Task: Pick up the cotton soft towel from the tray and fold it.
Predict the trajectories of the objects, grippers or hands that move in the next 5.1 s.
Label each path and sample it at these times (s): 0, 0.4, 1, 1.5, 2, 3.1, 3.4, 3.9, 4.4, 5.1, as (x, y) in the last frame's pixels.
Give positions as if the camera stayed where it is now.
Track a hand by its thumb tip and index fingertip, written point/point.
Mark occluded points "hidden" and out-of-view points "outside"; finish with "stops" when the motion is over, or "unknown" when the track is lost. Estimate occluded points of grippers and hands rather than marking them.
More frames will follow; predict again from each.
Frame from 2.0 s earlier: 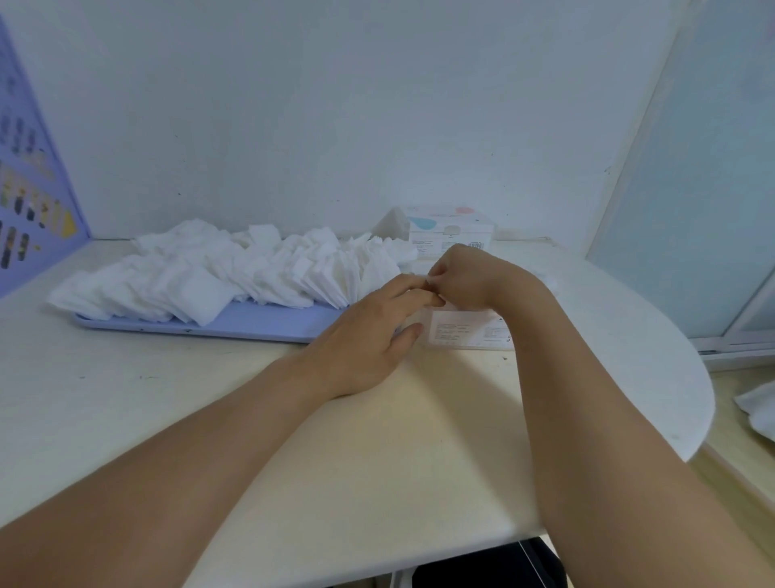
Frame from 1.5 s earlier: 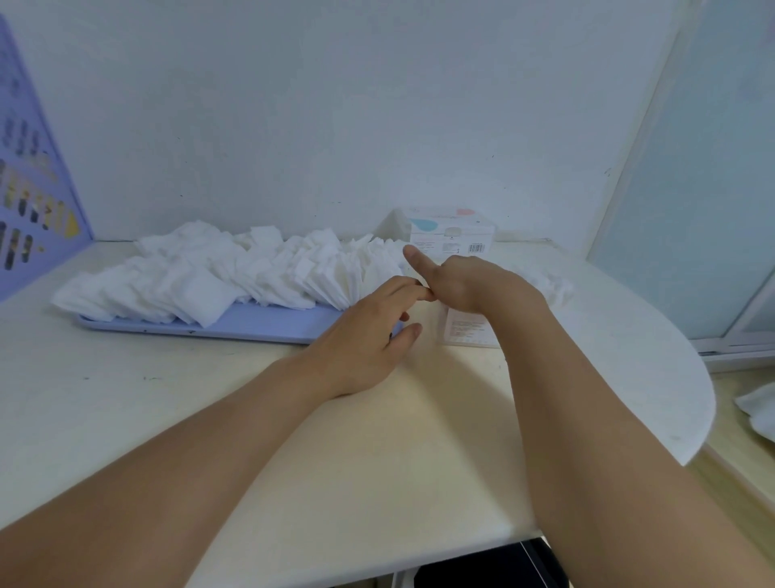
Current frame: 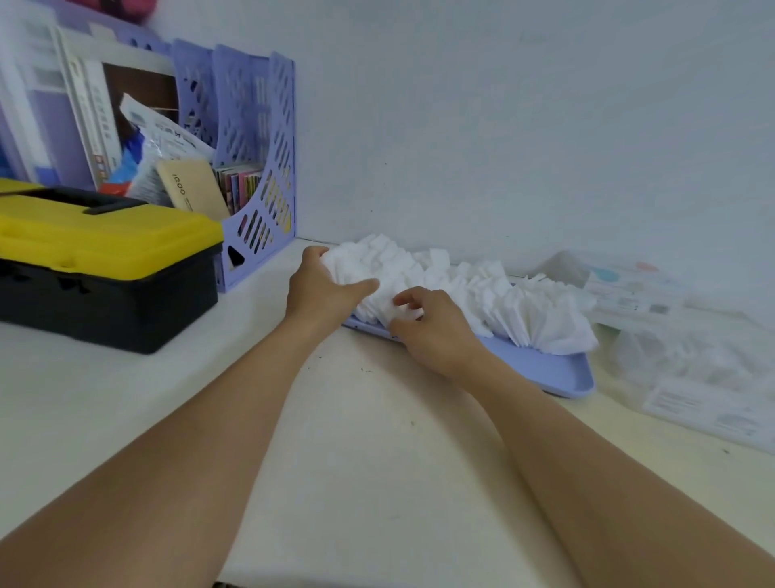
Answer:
white cotton towel stack: (369, 281) (393, 282) (491, 316) (522, 332) (538, 340) (563, 310) (557, 307) (549, 288) (544, 309) (559, 305)
left hand: (376, 279)/(335, 255) (404, 290)/(364, 252) (471, 301)/(464, 296) (492, 310)/(480, 272) (483, 298)/(480, 297) (497, 274)/(486, 280) (577, 298)/(565, 280) (550, 300)/(553, 293) (537, 274)/(547, 291) (547, 293)/(561, 286)
right hand: (395, 319)/(395, 301) (409, 310)/(410, 305) (485, 360)/(509, 311) (522, 354)/(524, 316) (535, 359)/(540, 330) (544, 320)/(558, 296) (545, 307)/(546, 291) (552, 302)/(573, 258) (548, 318)/(565, 284) (592, 293)/(558, 283)

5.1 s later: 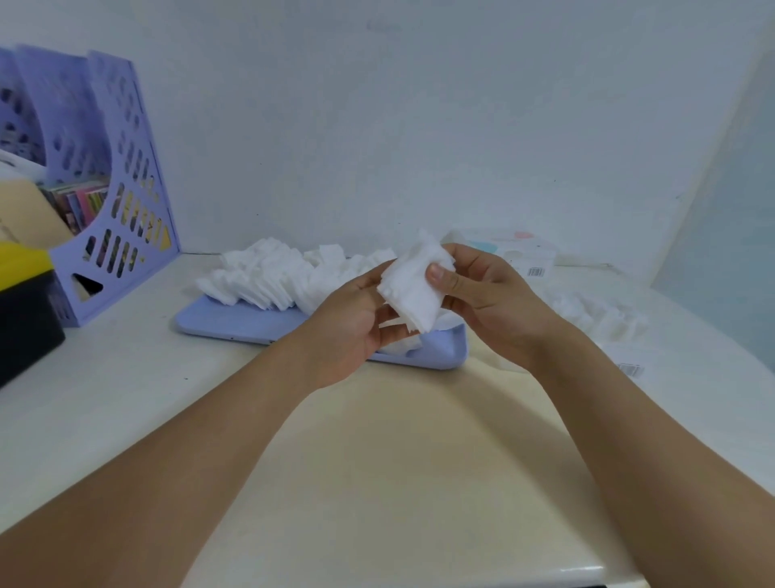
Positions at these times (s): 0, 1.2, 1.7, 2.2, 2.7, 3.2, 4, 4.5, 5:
white cotton towel stack: (415, 284) (406, 292) (411, 299) (413, 299) (414, 300) (417, 297) (421, 305) (420, 313) (416, 312)
left hand: (402, 274)/(420, 265) (380, 278)/(396, 279) (394, 271)/(409, 279) (389, 283)/(403, 289) (388, 285)/(405, 291) (396, 287)/(405, 281) (400, 294)/(409, 294) (397, 301)/(408, 301) (398, 288)/(394, 301)
right hand: (433, 268)/(413, 263) (404, 303)/(430, 253) (407, 305)/(419, 279) (421, 291)/(420, 293) (420, 298)/(421, 282) (416, 303)/(419, 274) (419, 304)/(408, 274) (415, 313)/(394, 287) (415, 312)/(413, 299)

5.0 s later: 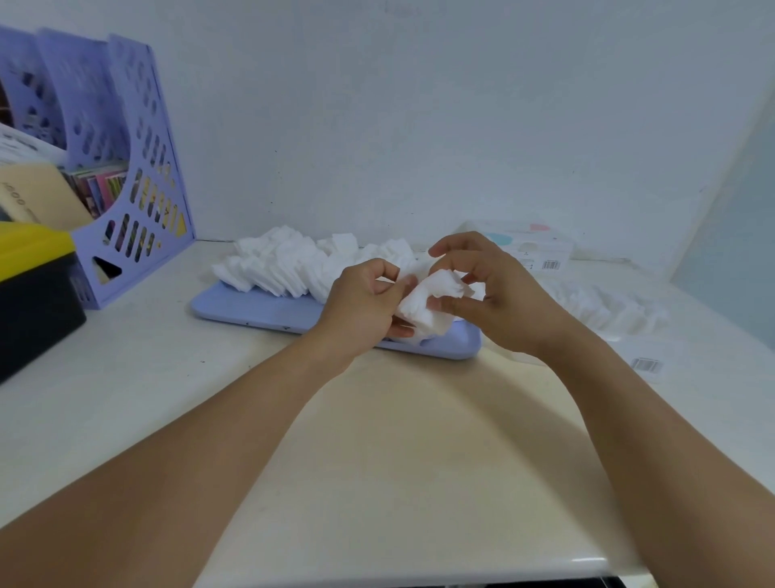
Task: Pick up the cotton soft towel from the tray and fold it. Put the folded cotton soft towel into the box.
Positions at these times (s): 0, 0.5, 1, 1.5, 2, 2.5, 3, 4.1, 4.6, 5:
white cotton towel stack: (431, 301) (432, 303) (432, 273) (476, 268) (554, 258) (539, 299) (541, 305) hidden hidden hidden
left hand: (414, 277)/(409, 289) (420, 277)/(414, 294) (424, 272)/(435, 269) (462, 275)/(469, 269) (570, 355)/(530, 311) (520, 326)/(521, 328) (523, 328)/(524, 329) (526, 327)/(528, 327) (530, 332)/(532, 326) (366, 255)/(319, 266)
right hand: (431, 301)/(429, 288) (437, 307)/(434, 298) (443, 269)/(445, 217) (467, 262)/(464, 245) (551, 241)/(552, 263) (520, 284)/(557, 289) (531, 293)/(560, 296) (514, 312)/(516, 299) (520, 313)/(529, 320) (414, 304)/(422, 320)

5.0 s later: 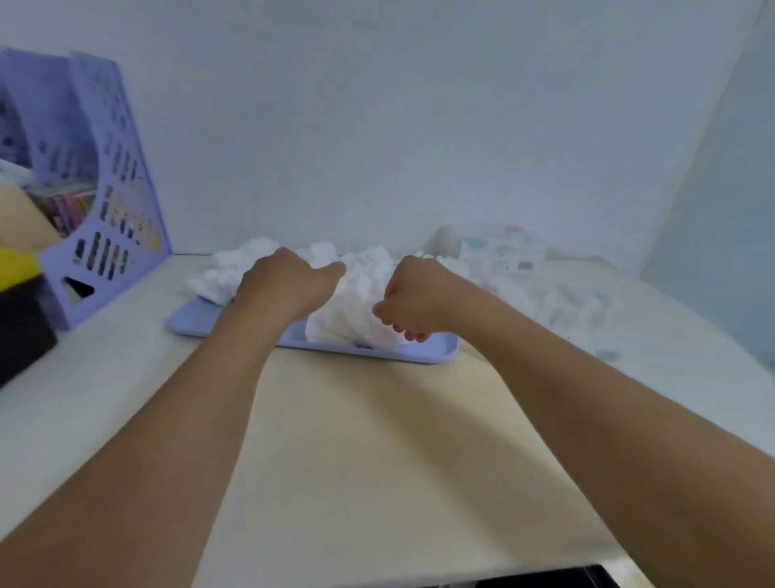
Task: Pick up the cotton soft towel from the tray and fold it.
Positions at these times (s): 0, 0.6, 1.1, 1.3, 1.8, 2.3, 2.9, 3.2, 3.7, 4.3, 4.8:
white cotton towel stack: (351, 313) (371, 296) (373, 299) (373, 298) (380, 306) (381, 296) (379, 293) (380, 299) (388, 314) (384, 310) (387, 308)
left hand: (341, 264)/(296, 276) (373, 305)/(346, 268) (365, 286)/(369, 281) (365, 283)/(367, 278) (376, 283)/(381, 288) (391, 317)/(399, 291) (385, 318)/(394, 287) (372, 282)/(384, 281) (377, 288)/(394, 287) (372, 279)/(391, 286) (371, 282)/(381, 281)
right hand: (390, 311)/(398, 327) (385, 325)/(407, 293) (391, 310)/(407, 303) (388, 304)/(397, 295) (387, 312)/(392, 303) (392, 302)/(403, 297) (396, 286)/(404, 290) (403, 290)/(408, 292) (397, 317)/(403, 319) (386, 322)/(387, 289) (397, 313)/(404, 292)

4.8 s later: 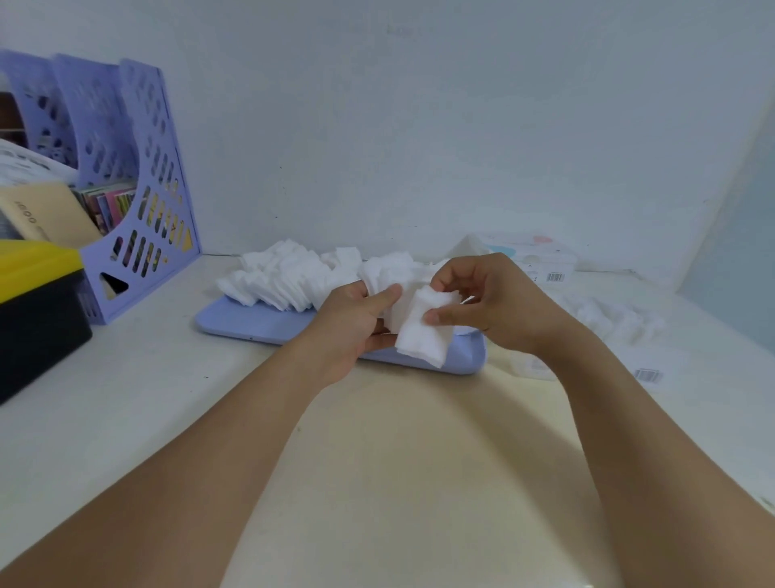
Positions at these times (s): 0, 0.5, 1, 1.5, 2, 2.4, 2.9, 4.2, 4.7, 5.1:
white cotton towel stack: (415, 315) (415, 314) (416, 316) (418, 314) (403, 307) (400, 296) (396, 304) (406, 316) (404, 309) (409, 308)
left hand: (399, 288)/(408, 287) (402, 285)/(418, 291) (403, 289)/(416, 299) (411, 287)/(420, 292) (381, 268)/(414, 284) (362, 272)/(389, 274) (368, 271)/(387, 275) (431, 297)/(440, 294) (404, 261)/(428, 279) (417, 266)/(429, 286)
right hand: (426, 321)/(434, 300) (419, 331)/(429, 294) (426, 321)/(430, 295) (417, 319)/(433, 252) (401, 312)/(400, 269) (403, 310)/(419, 277) (400, 303)/(400, 286) (376, 357)/(395, 238) (380, 363)/(386, 250) (380, 348)/(390, 252)

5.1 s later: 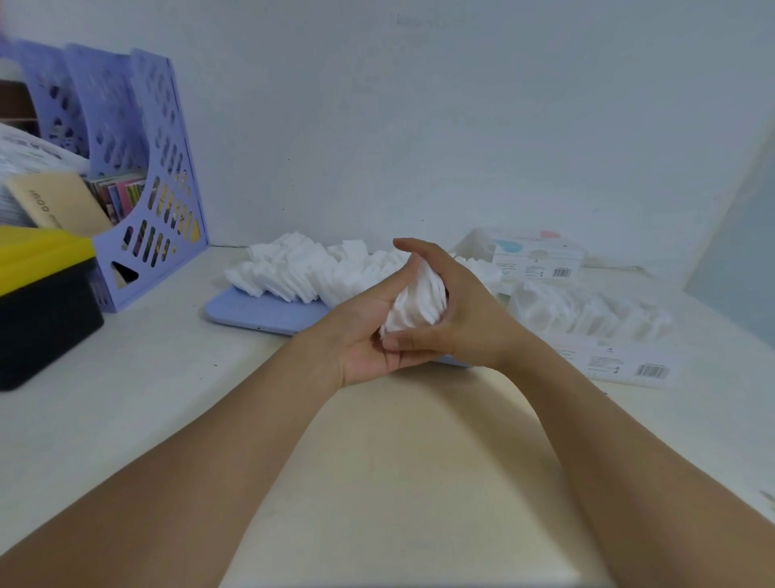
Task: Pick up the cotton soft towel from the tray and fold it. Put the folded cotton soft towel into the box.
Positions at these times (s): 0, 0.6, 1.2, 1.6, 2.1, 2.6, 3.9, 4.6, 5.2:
white cotton towel stack: (415, 299) (415, 296) (411, 318) (413, 300) (410, 297) (406, 300) (401, 310) (423, 288) (567, 198)
left hand: (424, 259)/(436, 278) (400, 253)/(431, 278) (444, 290)/(450, 297) (413, 255)/(437, 278) (421, 273)/(431, 275) (419, 285)/(438, 278) (443, 302)/(447, 303) (422, 288)/(423, 279) (519, 252)/(493, 237)
right hand: (386, 339)/(397, 244) (393, 342)/(396, 262) (386, 370)/(391, 251) (409, 317)/(404, 269) (426, 294)/(404, 251) (422, 290)/(410, 245) (410, 335)/(391, 259) (428, 288)/(417, 288) (558, 193)/(548, 198)

